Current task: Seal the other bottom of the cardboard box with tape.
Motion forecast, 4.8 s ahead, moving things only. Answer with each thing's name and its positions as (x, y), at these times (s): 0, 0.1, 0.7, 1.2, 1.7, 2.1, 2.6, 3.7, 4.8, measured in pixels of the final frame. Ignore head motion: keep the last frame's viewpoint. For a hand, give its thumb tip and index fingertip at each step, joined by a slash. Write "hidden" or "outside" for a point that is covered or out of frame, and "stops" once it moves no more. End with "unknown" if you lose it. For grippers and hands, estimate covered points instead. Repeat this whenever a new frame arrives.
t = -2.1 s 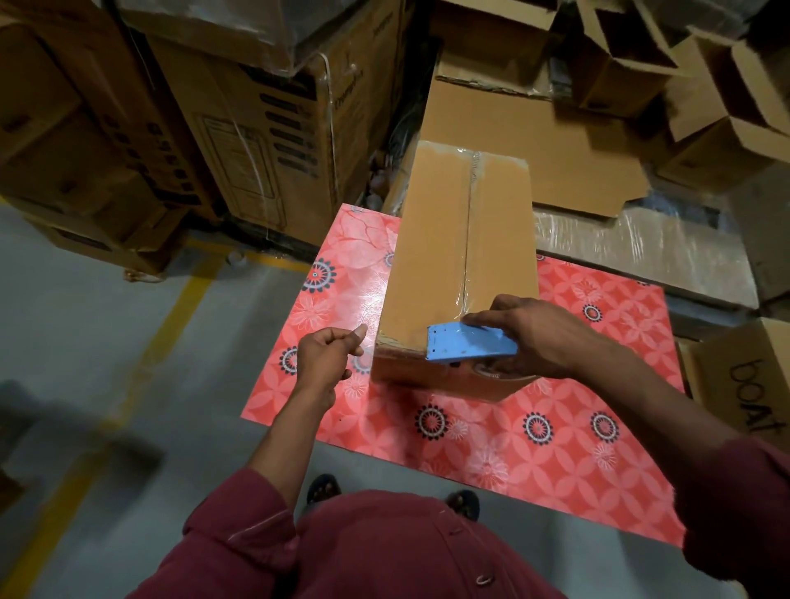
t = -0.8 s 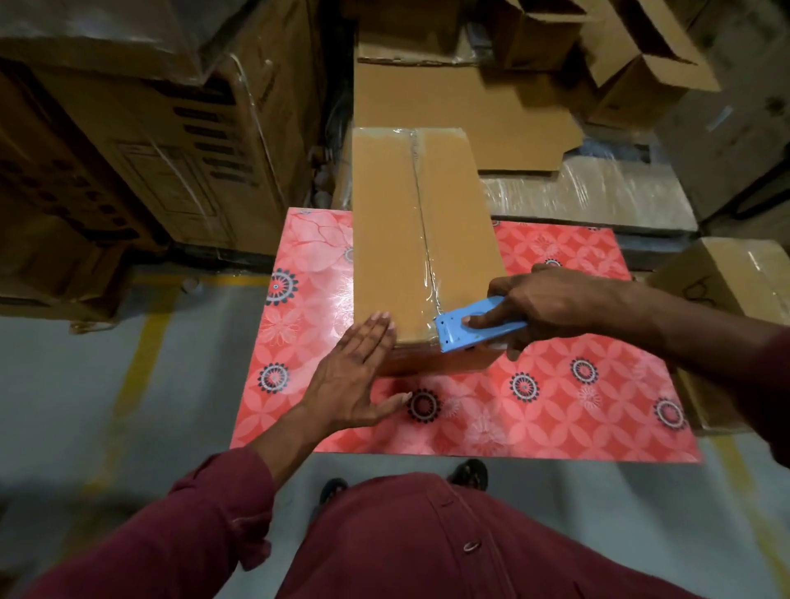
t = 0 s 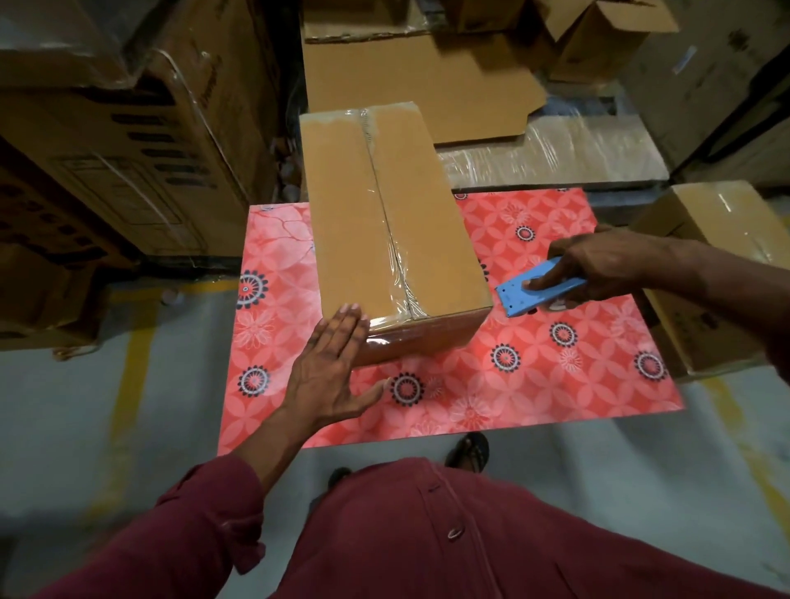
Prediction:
blue tape dispenser: (541, 288) (544, 291) (526, 309) (505, 310) (517, 354) (514, 344) (531, 330) stops
left hand: (383, 378)/(360, 314) (382, 377)/(359, 315) (382, 373)/(361, 315) (412, 358)/(385, 322) (459, 318)/(431, 297) (474, 355)/(448, 304) (527, 367)/(513, 319) (485, 328)/(502, 286) (504, 306)/(500, 284)
right hand: (552, 306)/(520, 286) (559, 305)/(526, 287) (548, 323)/(517, 308) (535, 317)/(508, 308) (543, 350)/(511, 348) (528, 327)/(501, 334) (523, 335)/(493, 313) (418, 343)/(464, 316) (469, 336)/(498, 302)

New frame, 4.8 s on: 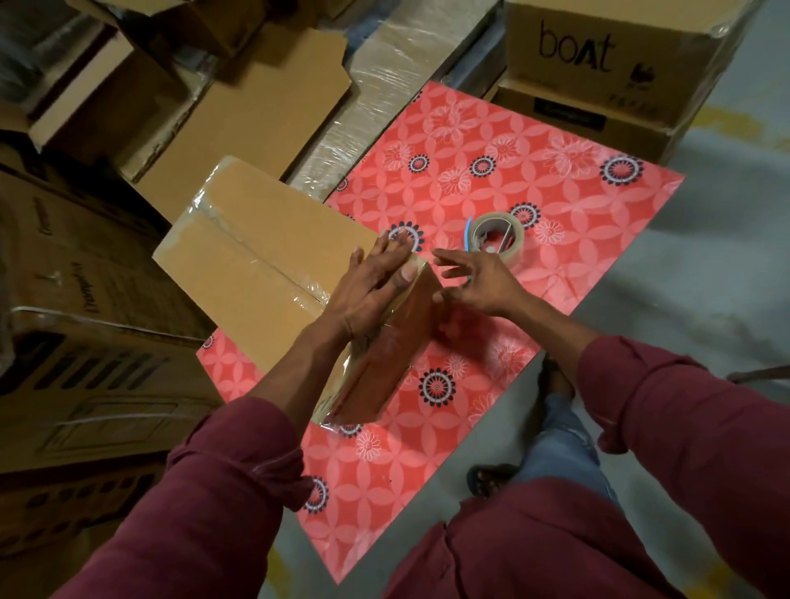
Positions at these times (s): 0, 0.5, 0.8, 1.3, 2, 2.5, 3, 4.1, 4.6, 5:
taped brown cardboard box: (296, 287) (296, 287) (295, 280) (292, 285) (276, 278) (284, 281) stops
left hand: (418, 265)/(414, 239) (417, 264)/(413, 239) (318, 346)/(318, 319) (334, 420)/(309, 375) (336, 407)/(315, 373) (348, 418)/(311, 370) (337, 408)/(307, 368) (384, 375)/(354, 310) (384, 373)/(356, 310) (372, 369)/(356, 311)
right hand: (436, 302)/(435, 249) (453, 306)/(428, 270) (435, 322)/(419, 279) (407, 341)/(373, 314) (324, 405)/(307, 372) (358, 391)/(310, 359) (364, 395)/(337, 363) (377, 337)/(417, 284) (398, 326)/(434, 280) (387, 327)/(418, 275)

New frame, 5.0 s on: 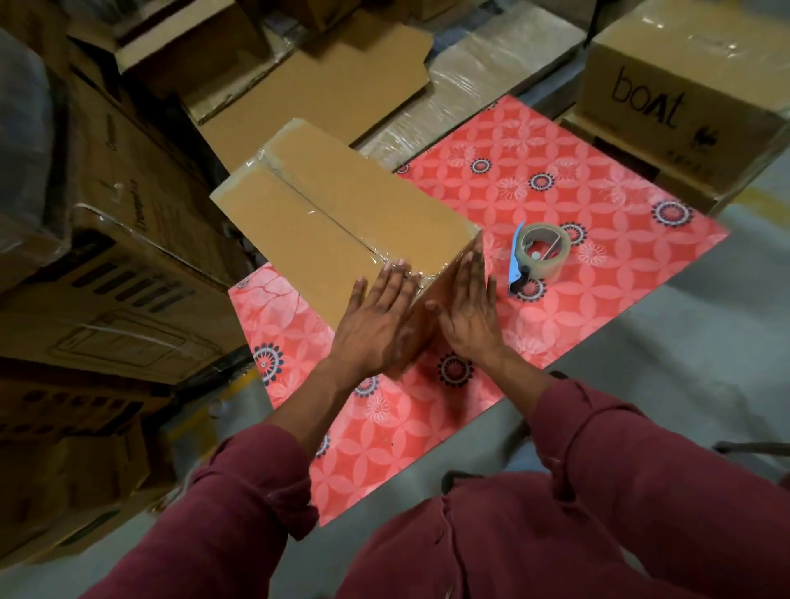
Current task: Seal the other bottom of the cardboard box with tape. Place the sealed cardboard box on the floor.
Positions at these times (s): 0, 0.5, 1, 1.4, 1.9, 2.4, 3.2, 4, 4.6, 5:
taped brown cardboard box: (348, 235) (348, 235) (341, 227) (344, 231) (391, 215) outside (780, 128) (724, 217) (608, 231) (586, 235)
left hand: (415, 327)/(410, 274) (378, 333)/(343, 309) (381, 352)/(341, 334) (381, 366)/(328, 351) (366, 232)/(344, 246) outside outside/(741, 184) (743, 255)/(691, 266) (635, 275)/(608, 279) (626, 281)/(610, 282)
right hand: (432, 296)/(469, 258) (440, 312)/(445, 258) (439, 237)/(445, 197) (425, 210)/(431, 203) (477, 155)/(465, 170) outside outside (770, 214)/(753, 212) (672, 243)/(658, 230) (656, 259)/(644, 249)

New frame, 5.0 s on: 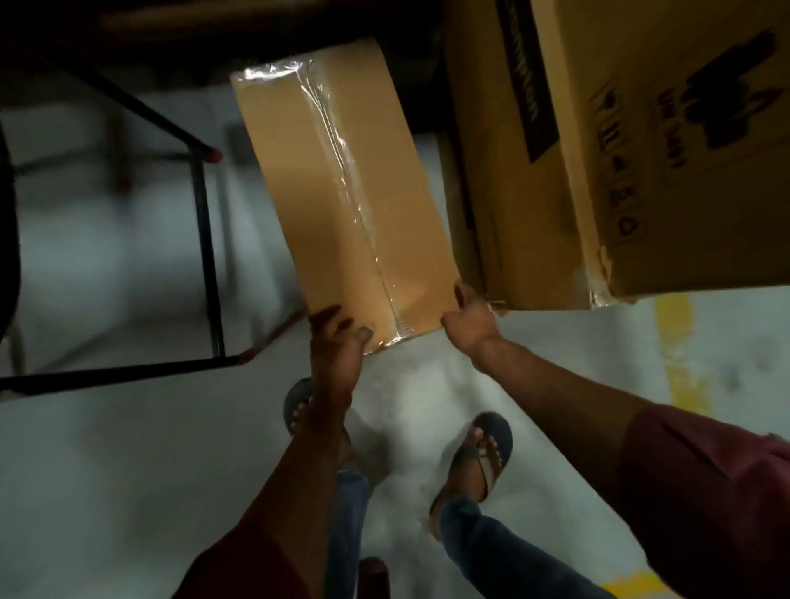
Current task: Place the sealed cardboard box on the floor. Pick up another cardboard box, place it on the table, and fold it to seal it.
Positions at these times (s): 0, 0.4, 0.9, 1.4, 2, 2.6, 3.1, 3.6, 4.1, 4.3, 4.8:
taped brown cardboard box: (348, 200) (329, 180) stops
left hand: (369, 330)/(349, 314) (414, 407)/(403, 393) unknown
right hand: (445, 319)/(451, 284) (467, 373)/(446, 363) unknown

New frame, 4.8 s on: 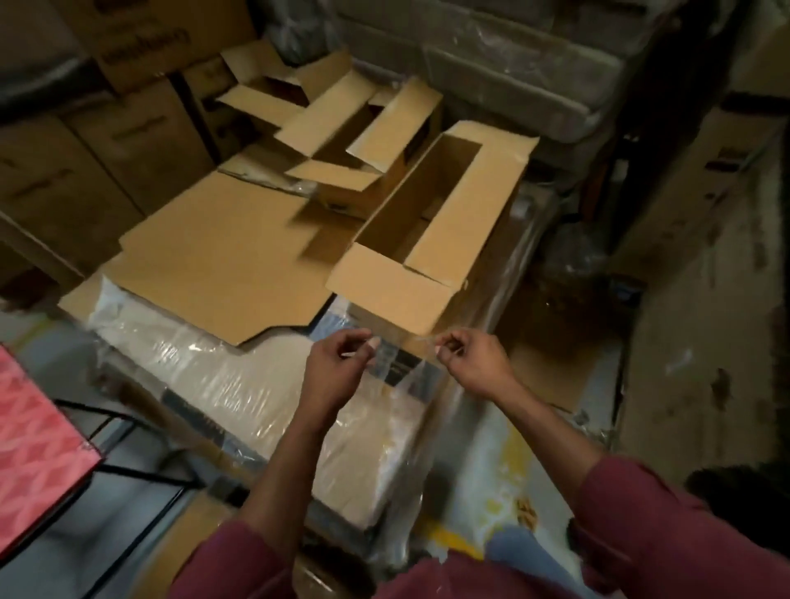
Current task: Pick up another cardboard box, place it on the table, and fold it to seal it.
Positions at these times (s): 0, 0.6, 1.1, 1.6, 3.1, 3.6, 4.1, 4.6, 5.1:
open cardboard box with black label: (364, 142) (369, 125) (366, 127) (222, 226) (194, 256) stops
long open cardboard box: (434, 228) (446, 216) (367, 245) (304, 296) (266, 328) stops
left hand: (374, 339)/(373, 336) (365, 225)/(352, 228) (246, 245)/(243, 246) (169, 333)/(169, 329) outside outside outside outside outside
right hand: (439, 349)/(433, 347) (353, 184)/(350, 151) (297, 172)/(306, 175) (151, 264)/(154, 267) outside outside outside outside outside

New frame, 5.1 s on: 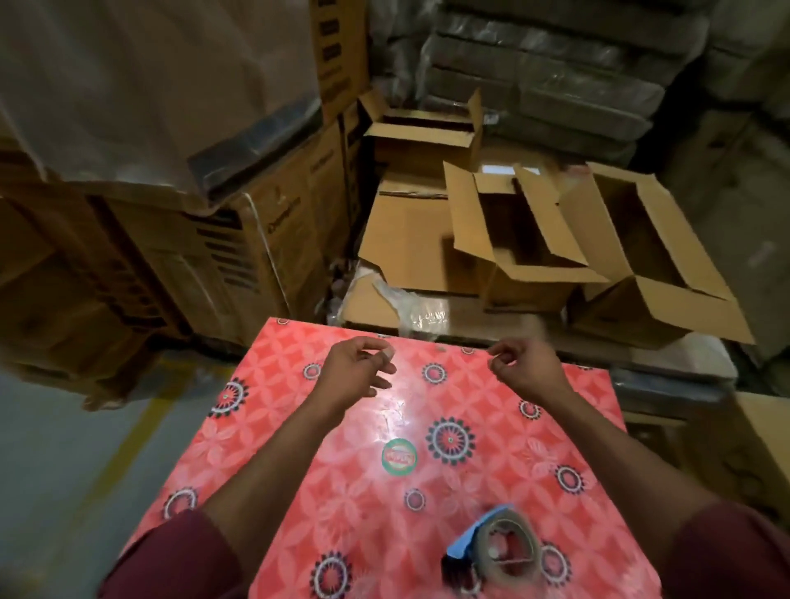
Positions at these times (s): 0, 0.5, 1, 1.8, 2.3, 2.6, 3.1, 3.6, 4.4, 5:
open cardboard box with black label: (521, 245) (525, 245) (505, 245) (407, 321) (281, 387) (253, 389) (283, 391) (346, 427) (327, 414) (341, 399)
left hand: (391, 350)/(389, 350) (451, 263)/(450, 264) (456, 261)/(448, 273) (282, 287)/(303, 274) (60, 397)/(76, 426) (2, 378)/(33, 400) (97, 335)/(102, 367) (204, 404)/(188, 366) (150, 366)/(157, 377) (169, 421)/(128, 402)
right hand: (491, 365)/(488, 360) (533, 293)/(534, 257) (510, 260)/(497, 249) (286, 283)/(294, 278) (139, 354)/(178, 340) (105, 419)/(167, 407) (153, 512)/(158, 489) (212, 451)/(241, 448) (269, 457)/(298, 426) (299, 427)/(319, 400)

